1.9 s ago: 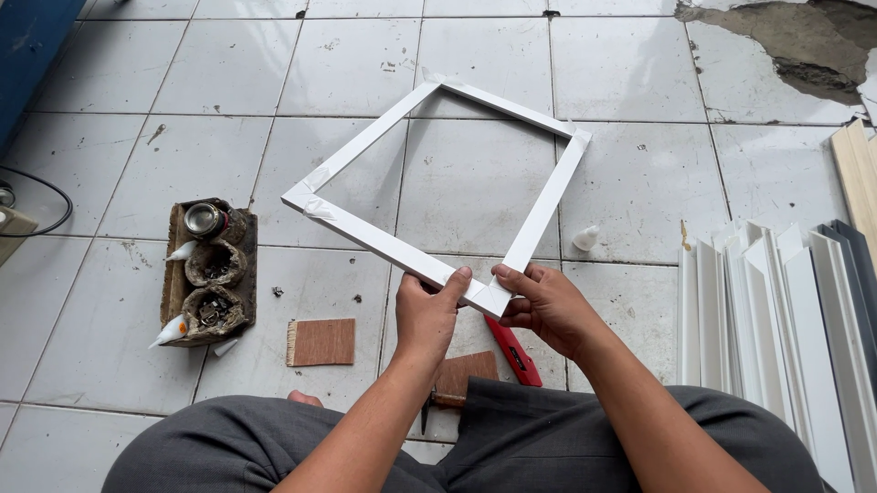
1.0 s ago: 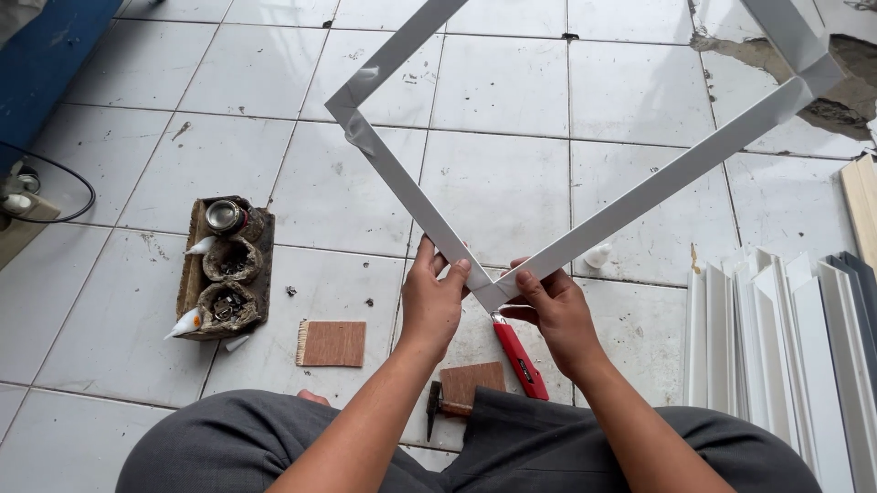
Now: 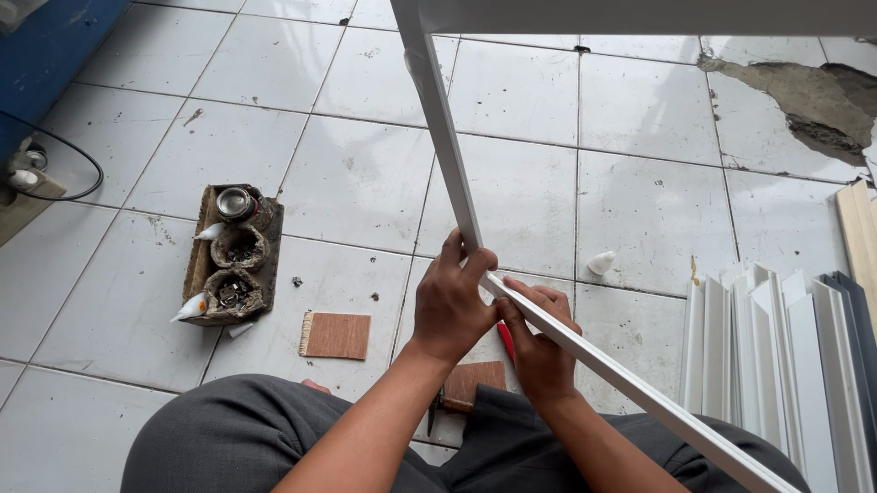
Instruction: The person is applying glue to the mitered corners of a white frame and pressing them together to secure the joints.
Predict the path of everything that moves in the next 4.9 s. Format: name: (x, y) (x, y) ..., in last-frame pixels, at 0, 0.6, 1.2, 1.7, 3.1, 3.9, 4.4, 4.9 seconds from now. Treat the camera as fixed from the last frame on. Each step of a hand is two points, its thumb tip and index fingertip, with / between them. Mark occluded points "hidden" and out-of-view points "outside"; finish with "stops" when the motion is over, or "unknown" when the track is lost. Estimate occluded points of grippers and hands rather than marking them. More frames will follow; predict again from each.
white picture frame: (630, 219) (645, 212) (625, 226) (618, 232) (621, 236) (626, 230) (637, 220) (633, 195)
small white glue bottle: (602, 263) (602, 263) (568, 261) (546, 289) (539, 285) (574, 268) (557, 289) (559, 290)
right hand: (498, 304)/(505, 275) (585, 292)/(597, 259) (555, 267)/(550, 264) (541, 304)/(537, 293) (530, 301)/(529, 294) (571, 273)/(562, 272) (550, 306)/(546, 285) (507, 356)/(522, 286)

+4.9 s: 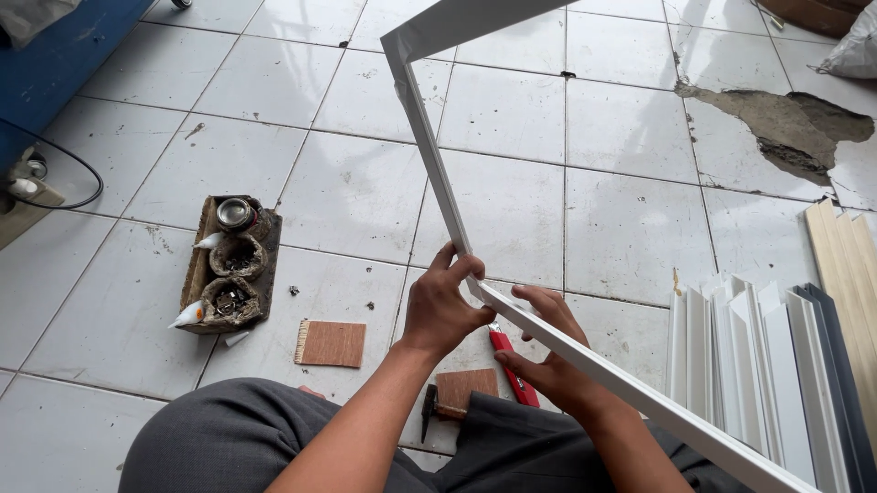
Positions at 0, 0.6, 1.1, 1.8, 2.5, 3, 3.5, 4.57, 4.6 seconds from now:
white picture frame: (610, 205) (600, 118) (558, 150) (558, 150) (563, 150) (581, 151) (594, 147) (458, 134) (445, 133)
left hand: (487, 310)/(479, 281) (472, 243)/(470, 241) (477, 249)/(472, 260) (477, 254)/(471, 262) (479, 257)/(474, 266) (481, 268)/(476, 279) (485, 267)/(483, 270) (499, 255)/(481, 227) (490, 251)/(474, 225)
right hand: (496, 358)/(509, 290) (560, 258)/(547, 257) (560, 250)/(548, 254) (559, 251)/(548, 256) (560, 253)/(549, 258) (559, 268)/(549, 271) (563, 271)/(552, 273) (494, 281)/(494, 250) (494, 285)/(492, 250)

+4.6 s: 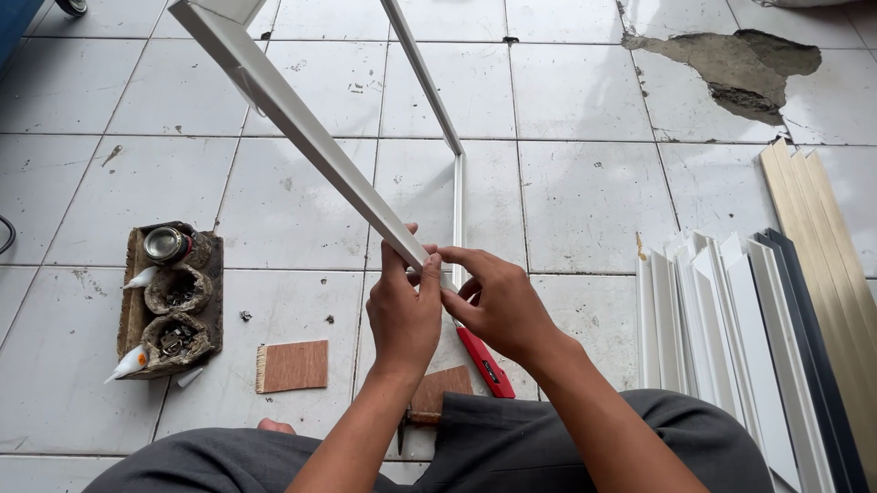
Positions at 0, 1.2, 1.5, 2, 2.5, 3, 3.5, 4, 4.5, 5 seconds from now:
white picture frame: (363, 130) (353, 189) (350, 188) (348, 186) (348, 186) (348, 189) (349, 190) (348, 196) (343, 204) (342, 202)
small white glue bottle: hidden (505, 288) (503, 289) (503, 286) (503, 287) (506, 289) (507, 291) (539, 255) (554, 281) (555, 286)
left hand: (433, 255)/(414, 227) (377, 257)/(365, 252) (378, 257)/(363, 250) (378, 255)/(364, 249) (378, 256)/(364, 250) (376, 256)/(364, 249) (375, 257)/(363, 250) (374, 257)/(363, 252) stops
right hand: (443, 290)/(438, 251) (495, 299)/(498, 300) (495, 301)/(498, 298) (493, 300)/(499, 299) (492, 301)/(498, 302) (496, 303)/(502, 304) (497, 305)/(502, 306) (538, 263)/(529, 264) (551, 299)/(550, 277) (515, 266)/(525, 278)

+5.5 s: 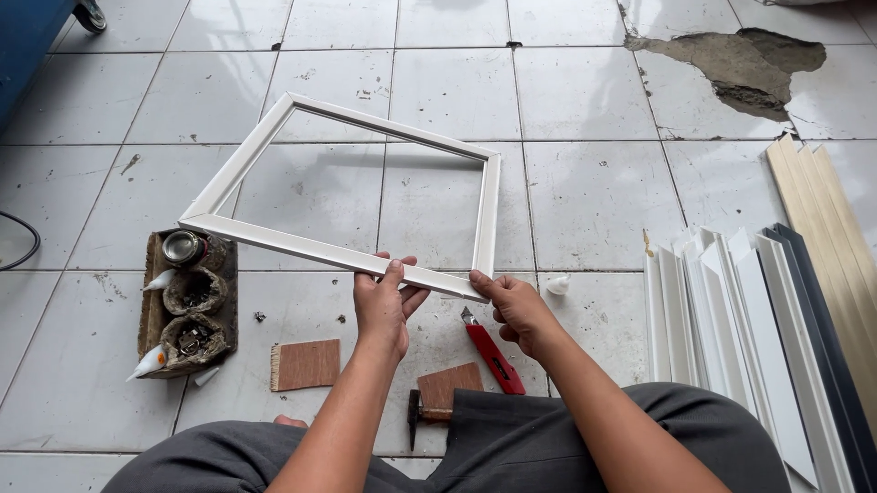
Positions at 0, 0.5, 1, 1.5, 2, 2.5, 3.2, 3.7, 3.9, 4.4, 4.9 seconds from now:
white picture frame: (363, 194) (354, 157) (533, 110) (487, 136) (491, 187) (502, 210) (457, 237) (482, 232) (423, 208) (418, 235) (464, 109)
left hand: (392, 262)/(380, 257) (410, 251)/(396, 240) (395, 235)/(389, 238) (412, 235)/(417, 245) (380, 218)/(394, 234) (429, 251)/(470, 241) (282, 262)/(362, 218) (406, 298)/(456, 292) (297, 292)/(347, 278) (431, 299)/(426, 317) (419, 247)/(406, 245)
right hand: (467, 273)/(492, 298) (546, 245)/(512, 295) (539, 240)/(511, 253) (568, 227)/(535, 244) (581, 223)/(561, 224) (521, 238)/(500, 233) (629, 259)/(592, 252) (524, 279)/(503, 270) (515, 307)/(496, 275) (507, 274)/(496, 271) (523, 273)/(498, 231)

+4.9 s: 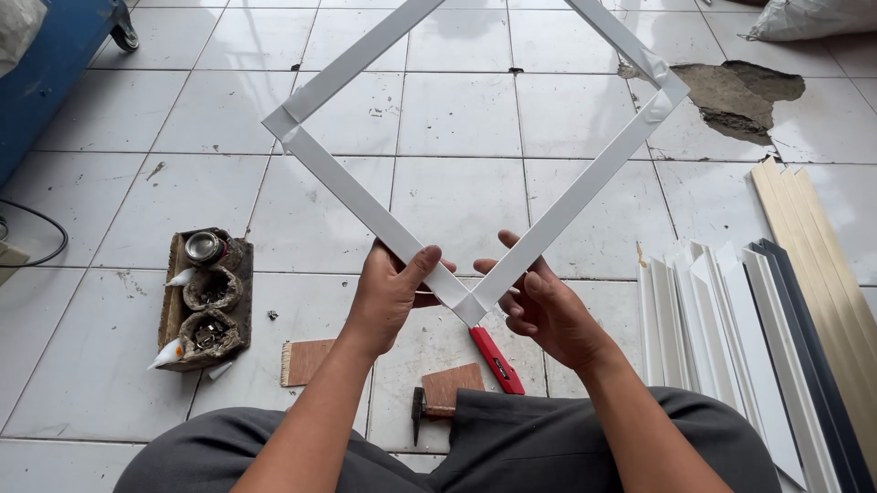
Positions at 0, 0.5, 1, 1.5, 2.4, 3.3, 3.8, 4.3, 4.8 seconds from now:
white picture frame: (480, 123) (486, 112) (503, 99) (507, 97) (592, 168) (575, 182) (583, 206) (563, 235) (563, 239)
small white glue bottle: (558, 291) (558, 291) (558, 291) (558, 291) (558, 291) (558, 291) (551, 269) (491, 294) (487, 292)
left hand: (435, 245)/(422, 245) (431, 239)/(421, 241) (433, 243)/(421, 242) (432, 244)/(421, 245) (462, 301)/(467, 213) (443, 300)/(430, 264) (450, 308)/(436, 273) (454, 308)/(441, 278) (454, 308)/(441, 278)
right hand: (530, 270)/(506, 236) (497, 285)/(501, 253) (499, 286)/(505, 256) (501, 286)/(509, 257) (474, 295)/(484, 278) (513, 309)/(506, 266) (541, 270)/(539, 265) (481, 311)/(475, 301) (476, 307)/(472, 300)

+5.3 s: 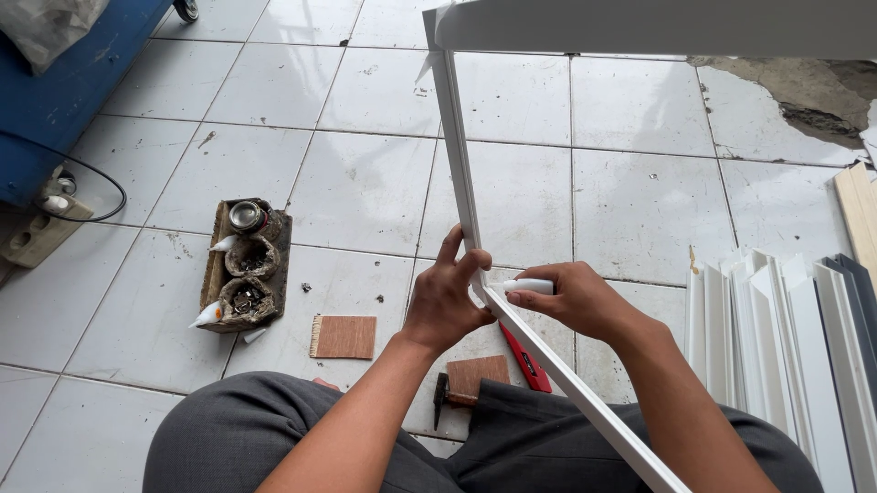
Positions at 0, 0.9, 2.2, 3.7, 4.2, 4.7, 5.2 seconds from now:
white picture frame: (623, 233) (624, 236) (612, 191) (557, 148) (558, 144) (618, 111) (452, 124)
small white glue bottle: (530, 286) (534, 282) (571, 297) stops
left hand: (493, 301)/(484, 269) (491, 300)/(483, 268) (490, 289)/(473, 256) (481, 236)/(474, 250) (481, 236)/(473, 252) (484, 242)/(453, 226) (519, 261)/(497, 233)
right hand: (517, 300)/(515, 293) (519, 294)/(522, 295) (564, 320)/(567, 284) (569, 256)/(546, 260) (568, 257)/(545, 261) (575, 239)/(558, 243) (503, 273)/(501, 246)

